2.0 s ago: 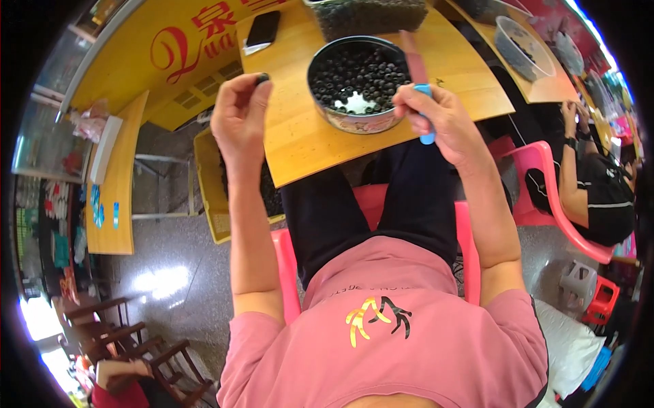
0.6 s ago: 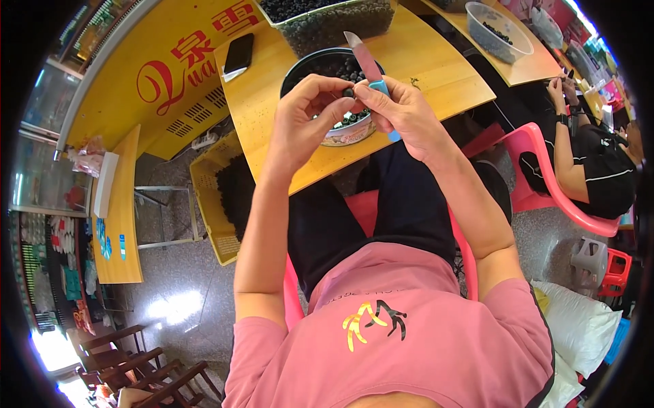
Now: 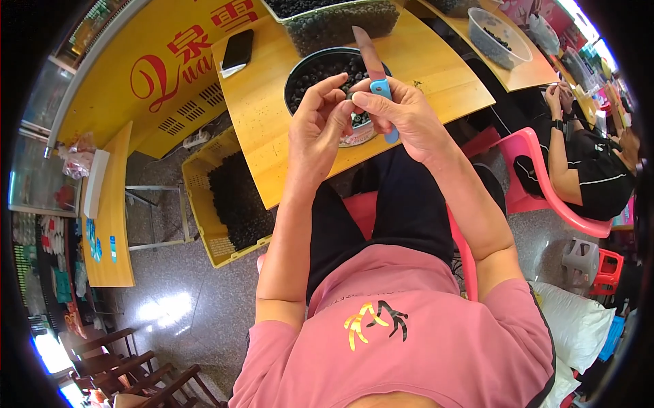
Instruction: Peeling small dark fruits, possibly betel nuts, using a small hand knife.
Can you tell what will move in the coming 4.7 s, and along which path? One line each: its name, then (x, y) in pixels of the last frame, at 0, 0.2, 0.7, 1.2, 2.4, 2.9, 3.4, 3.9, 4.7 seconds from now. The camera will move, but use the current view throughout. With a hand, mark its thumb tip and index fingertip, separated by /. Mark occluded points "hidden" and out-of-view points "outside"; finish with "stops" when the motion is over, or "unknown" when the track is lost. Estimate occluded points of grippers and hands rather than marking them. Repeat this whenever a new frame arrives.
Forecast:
small knife with blue handle: (378, 80) (374, 81) (368, 82) (369, 82) (396, 79) (382, 80) (372, 81) (378, 77) (373, 73)
left hand: (352, 104)/(353, 86) (347, 106)/(346, 93) (347, 109)/(345, 100) (343, 107)/(345, 103) (354, 127)/(355, 121) (349, 117)/(345, 109) (351, 111)/(350, 101) (352, 99)/(350, 88) (350, 101)/(344, 92)
right hand: (362, 97)/(356, 95) (361, 94)/(353, 96) (353, 94)/(352, 100) (356, 94)/(354, 103) (382, 88)/(381, 95) (367, 92)/(367, 97) (357, 95)/(355, 95) (363, 85)/(360, 91) (358, 85)/(355, 89)

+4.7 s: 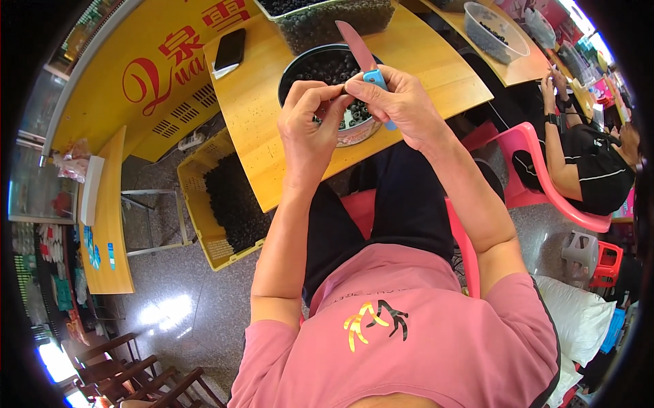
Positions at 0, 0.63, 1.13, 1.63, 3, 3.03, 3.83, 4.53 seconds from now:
small knife with blue handle: (370, 70) (366, 80) (358, 94) (359, 93) (388, 77) (389, 77) (394, 83) (436, 87)
small dark fruit: (344, 90) (343, 87) (347, 90) (347, 90) (354, 99) (355, 99) (367, 106) hidden
left hand: (346, 99)/(340, 90) (345, 96)/(341, 86) (346, 97)/(345, 90) (347, 97)/(345, 92) (353, 111)/(354, 94) (353, 111)/(355, 94) (362, 117)/(365, 97) (192, 153)/(188, 148)
right hand: (355, 83)/(352, 87) (359, 94)/(358, 88) (367, 100)/(364, 87) (368, 100)/(365, 87) (370, 90)/(368, 102) (371, 90)/(368, 102) (378, 93)/(377, 107) (421, 91)/(414, 104)

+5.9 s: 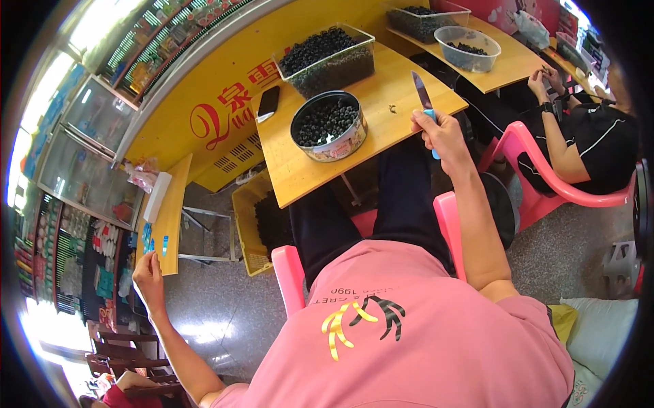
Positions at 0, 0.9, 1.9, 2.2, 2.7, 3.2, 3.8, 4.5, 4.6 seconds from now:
small knife with blue handle: (428, 110) (423, 147) (399, 149) (368, 108) (366, 96) (365, 108) (386, 151) (405, 196) (404, 196)
round tin of dark fruits: (329, 125) (329, 125) (329, 125) (329, 125) (338, 126) (334, 137) (345, 174) (362, 213) (362, 213)
small dark fruit: hidden hidden hidden (324, 111) (291, 129) (299, 135) (288, 145) (308, 162) (310, 163)
left hand: (153, 256)/(154, 257) (285, 144)/(286, 138) (337, 133)/(341, 127) (322, 117)/(324, 107) (294, 132)/(294, 126) (302, 140)/(301, 131) (286, 150)/(288, 138) (305, 164)/(307, 157) (307, 166)/(309, 160)
right hand: (416, 115)/(414, 124) (411, 153)/(416, 161) (389, 156)/(393, 165) (358, 117)/(368, 123) (364, 107)/(366, 96) (363, 117)/(366, 104) (382, 166)/(382, 145) (402, 209)/(399, 180) (402, 208)/(399, 180)

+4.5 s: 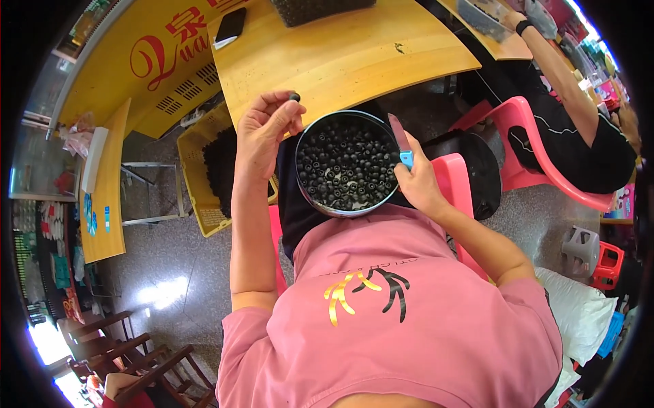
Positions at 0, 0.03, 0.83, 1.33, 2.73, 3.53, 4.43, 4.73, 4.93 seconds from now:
small knife with blue handle: (405, 150) (404, 150) (376, 91) (371, 101) (352, 126) (362, 100) (378, 99) (386, 108) (384, 110)
small dark fruit: (294, 98) (297, 99) (340, 120) (338, 122) (339, 124) (339, 124) hidden hidden hidden
left hand: (291, 101)/(292, 91) (293, 103)/(294, 94) (335, 127)/(338, 118) (340, 131)/(337, 117) (337, 129)/(338, 123) (337, 134)/(335, 120) (332, 156)/(337, 147) (347, 159)/(346, 152) (349, 161)/(344, 154)
right hand: (400, 164)/(400, 130) (400, 164)/(399, 130) (349, 119)/(349, 116) (347, 121)/(349, 120) (358, 130)/(358, 117) (348, 118)/(350, 124) (372, 113)/(374, 115) (377, 119)/(379, 123) (375, 122)/(378, 128)

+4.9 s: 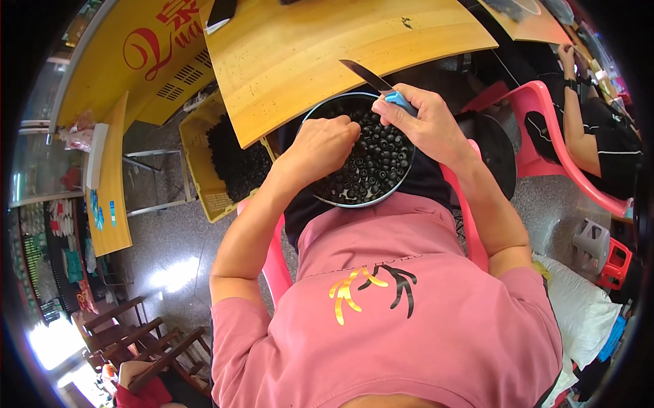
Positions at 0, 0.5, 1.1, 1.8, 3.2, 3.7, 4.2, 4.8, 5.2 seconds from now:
small knife with blue handle: (389, 93) (386, 94) (378, 87) (377, 87) (352, 112) (358, 89) (364, 96) (332, 117) (339, 96)
small dark fruit: hidden hidden (348, 108) (347, 112) (331, 106) (282, 116) (238, 129) (306, 111) (307, 142)
left hand: (352, 147)/(348, 139) (353, 153)/(355, 137) (346, 120)/(342, 104) (349, 121)/(342, 108) (329, 113)/(330, 107) (328, 119)/(333, 108) (237, 135)/(239, 123) (305, 120)/(303, 105) (306, 147)/(305, 130)
right hand: (379, 106)/(383, 112) (375, 108)/(377, 114) (363, 99)/(354, 104) (358, 105)/(356, 109) (359, 115)/(359, 102) (342, 111)/(344, 111) (357, 111)/(354, 105) (343, 120)/(338, 107) (344, 100)/(348, 93)

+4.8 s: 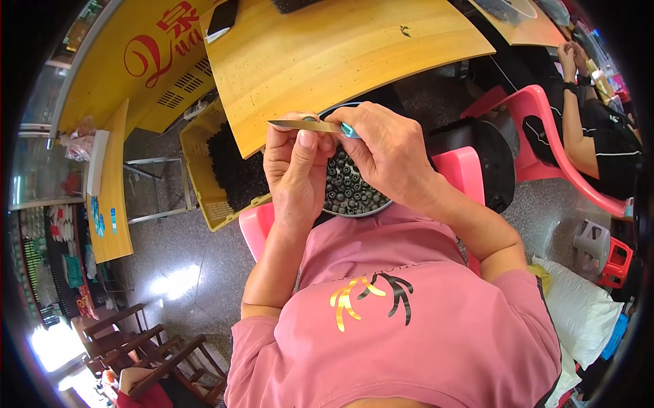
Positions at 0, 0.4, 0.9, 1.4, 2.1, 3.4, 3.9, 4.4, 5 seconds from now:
small knife with blue handle: (334, 128) (341, 106) (340, 100) (375, 94) (390, 97) (359, 123) (360, 121) (388, 88) (387, 100)
small dark fruit: (309, 122) (311, 154) (321, 135) hidden hidden hidden hidden hidden hidden
small dark fruit: hidden hidden hidden hidden hidden (343, 118) (341, 117) (236, 110) hidden
left hand: (307, 131)/(306, 117) (310, 159)/(309, 142) (317, 141)/(315, 126) (201, 143)/(187, 134) (358, 151)/(362, 140) (342, 128)/(337, 115) (340, 128)/(336, 116) (240, 118)/(232, 114) (354, 151)/(355, 142)
right hand: (345, 130)/(340, 118) (345, 111)/(349, 103) (324, 123)/(319, 120) (362, 111)/(359, 107) (379, 110)/(373, 109) (363, 128)/(367, 113) (364, 123)/(363, 111) (382, 99)/(383, 93) (382, 109)/(384, 101)

